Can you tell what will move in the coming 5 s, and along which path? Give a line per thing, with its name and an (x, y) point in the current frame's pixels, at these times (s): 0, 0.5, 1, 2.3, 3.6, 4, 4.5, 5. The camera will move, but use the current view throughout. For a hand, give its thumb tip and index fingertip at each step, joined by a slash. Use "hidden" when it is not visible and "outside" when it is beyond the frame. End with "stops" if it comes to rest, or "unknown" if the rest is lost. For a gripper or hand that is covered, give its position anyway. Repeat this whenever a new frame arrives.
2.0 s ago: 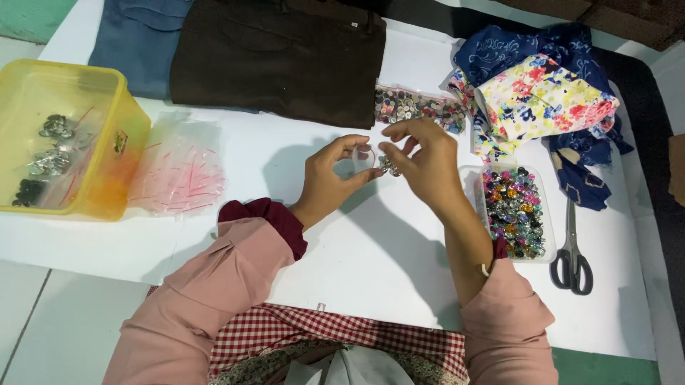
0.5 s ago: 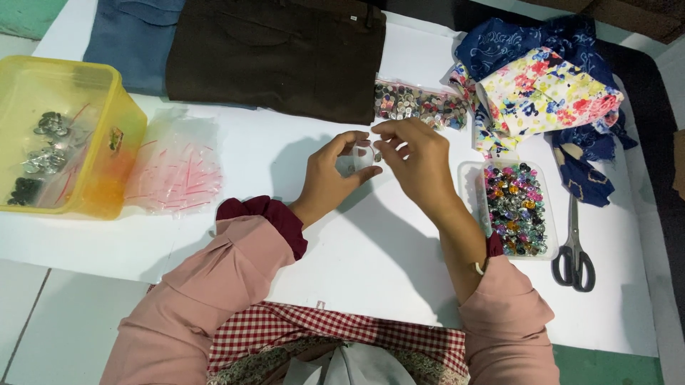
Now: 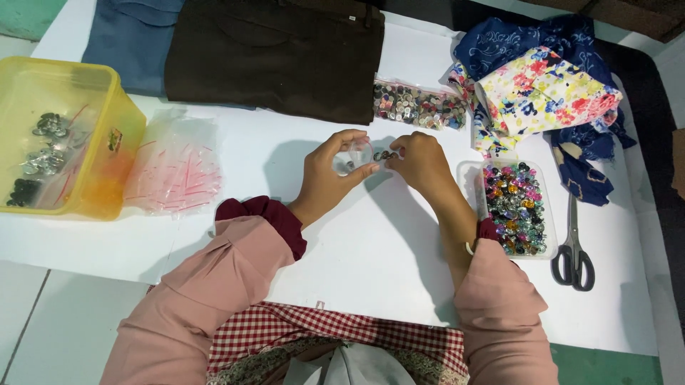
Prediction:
small clear zip bag: (353, 158) (357, 158) (352, 161) (354, 157) (352, 158) (297, 183) (32, 155) outside
silver buttons: (385, 155) (381, 156) (361, 154) (352, 163) hidden (297, 192) (24, 149) outside
left hand: (379, 166)/(365, 134) (377, 170)/(363, 137) (376, 170)/(363, 137) (376, 168)/(361, 134) (369, 165)/(364, 151) (315, 199)/(309, 186) (23, 172)/(25, 150) outside
right hand: (394, 161)/(395, 148) (392, 147)/(391, 136) (368, 154)/(359, 143) (382, 146)/(378, 135) (370, 156)/(361, 148) (310, 170)/(302, 147) (79, 159)/(52, 161) (54, 146)/(43, 152)

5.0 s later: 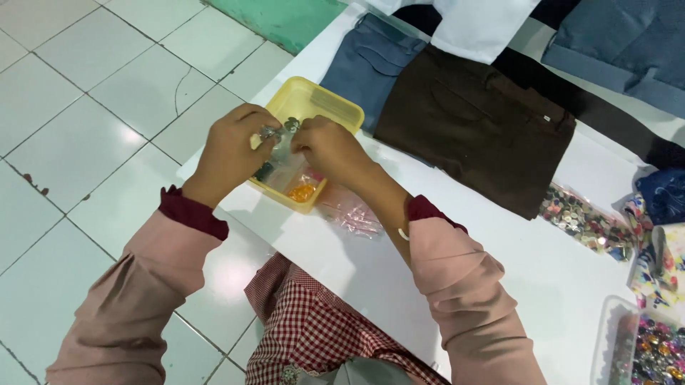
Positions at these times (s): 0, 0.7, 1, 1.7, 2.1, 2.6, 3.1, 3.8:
small clear zip bag: (278, 141) (299, 133) (305, 134) (305, 134) hidden hidden hidden hidden
left hand: (271, 137)/(278, 125) (282, 136)/(286, 140) (285, 127)/(295, 128) (492, 217)/(507, 216) (623, 342)/(637, 343) (658, 382)/(662, 370) (675, 379)/(664, 369) (664, 370)/(668, 363)
right hand: (306, 150)/(296, 151) (319, 140)/(320, 144) (336, 119)/(324, 118) (504, 251)/(498, 235) outside outside outside outside

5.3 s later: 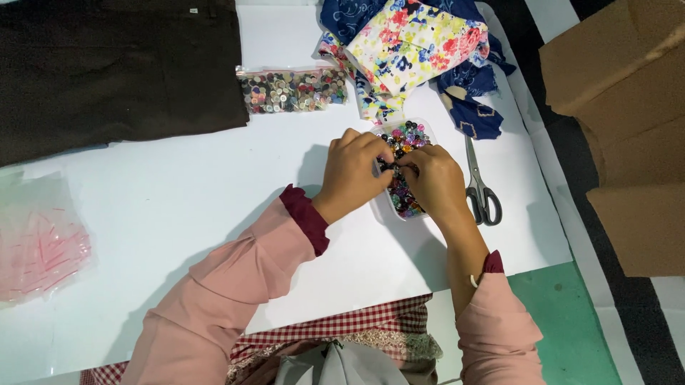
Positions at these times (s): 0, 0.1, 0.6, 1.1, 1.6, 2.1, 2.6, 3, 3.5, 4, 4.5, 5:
black button: (382, 164) (380, 161) (300, 159) (280, 151) (280, 150) (280, 149) (280, 149) (280, 149) hidden hidden hidden (279, 150)
black button: hidden (396, 162) (314, 165) (295, 146) (292, 146) stops
black button: hidden hidden hidden hidden hidden hidden hidden (379, 134) (282, 154) stops
black button: hidden hidden hidden hidden hidden hidden hidden (395, 136) (311, 153) (293, 154) stops
left hand: (387, 173)/(388, 162) (376, 169)/(374, 156) (297, 164)/(295, 156) (281, 156)/(278, 147) (320, 161)/(327, 145) (379, 140)/(379, 135) (378, 140)/(380, 136) (377, 140)/(373, 132) (279, 159)/(275, 156) (274, 158)/(271, 159) (274, 156)/(271, 161) (280, 161)/(279, 145)
right hand: (407, 169)/(402, 164) (406, 169)/(401, 164) (315, 173)/(307, 160) (296, 153)/(291, 137) (384, 135)/(375, 123) (399, 144)/(395, 132) (398, 144)/(392, 136) (396, 140)/(394, 131) (316, 157)/(306, 148) (298, 155)/(296, 150) (298, 158)/(294, 144) (296, 155)/(291, 141)

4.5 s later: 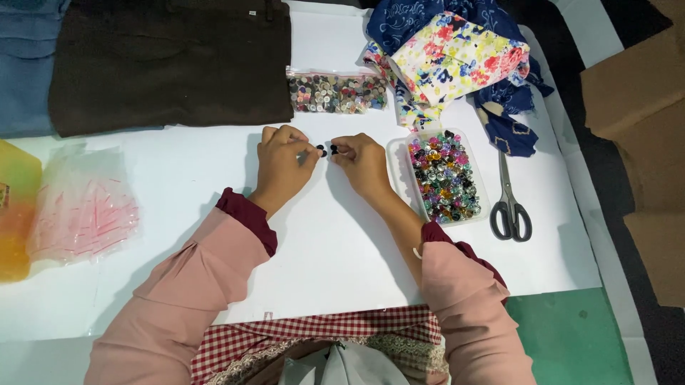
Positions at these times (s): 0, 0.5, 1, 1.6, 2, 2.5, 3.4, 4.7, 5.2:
left hand: (316, 152)/(312, 157) (320, 158)/(321, 143) (321, 153)/(324, 138) (423, 157)/(427, 152) (426, 155)/(432, 153) (426, 156)/(436, 149) (429, 159)/(442, 148) (318, 164)/(324, 149) (319, 166)/(323, 147)
right hand: (336, 157)/(334, 143) (334, 154)/(332, 140) (345, 153)/(338, 137) (463, 157)/(456, 146) (447, 164)/(443, 154) (441, 168)/(441, 160) (432, 167)/(442, 162) (342, 158)/(339, 153) (341, 159)/(339, 154)

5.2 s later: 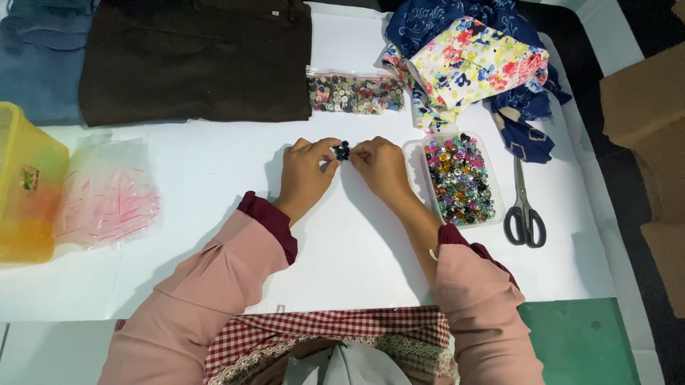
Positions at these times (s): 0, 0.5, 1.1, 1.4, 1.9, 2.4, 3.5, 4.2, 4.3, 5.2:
small clear zip bag: hidden hidden hidden hidden hidden hidden hidden (93, 210) (77, 201) (82, 202)
black button: hidden hidden hidden hidden hidden (371, 162) (346, 159) stops
left hand: (334, 163)/(339, 145) (353, 163)/(363, 152) (430, 158)/(426, 154) (430, 158)/(427, 157) (442, 161)/(441, 155) (343, 169)/(345, 167) (331, 170)/(330, 163) (102, 228)/(48, 206) (116, 227)/(76, 207) (76, 223)/(42, 210)
right hand: (355, 157)/(353, 153) (438, 135)/(432, 126) (462, 139)/(468, 131) (459, 141)/(463, 135) (462, 147)/(462, 138) (373, 169)/(370, 146) (345, 166)/(344, 151) (116, 182)/(90, 177) (87, 180)/(62, 176) (119, 170)/(99, 172)

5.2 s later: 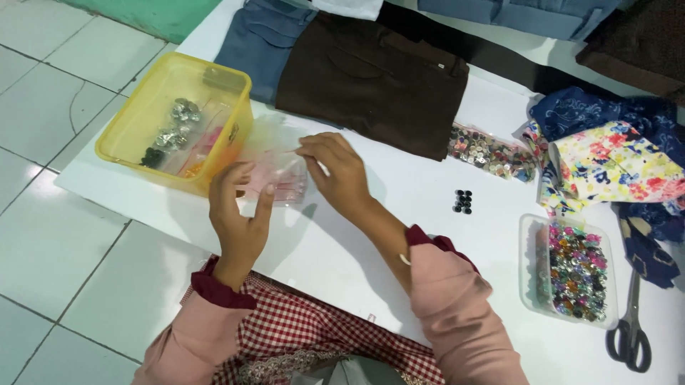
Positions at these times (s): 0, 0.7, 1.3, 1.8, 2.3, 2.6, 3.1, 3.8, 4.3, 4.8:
small clear zip bag: (274, 168) (466, 149) (453, 174) (443, 184) (443, 189) (442, 189) (437, 186) stops
left hand: (269, 183)/(253, 164) (454, 158)/(462, 142) (450, 174)/(455, 173) (437, 180)/(434, 182) (456, 201)/(454, 172) (455, 205)/(459, 168) (454, 197)/(448, 170) stops
right hand: (306, 153)/(298, 150) (488, 157)/(487, 149) (470, 172)/(466, 167) (453, 179)/(454, 174) (454, 190)/(449, 183) (457, 190)/(450, 183) (468, 184)/(469, 177) (464, 173)/(464, 162) (451, 175)/(453, 164) (466, 200)/(468, 194)

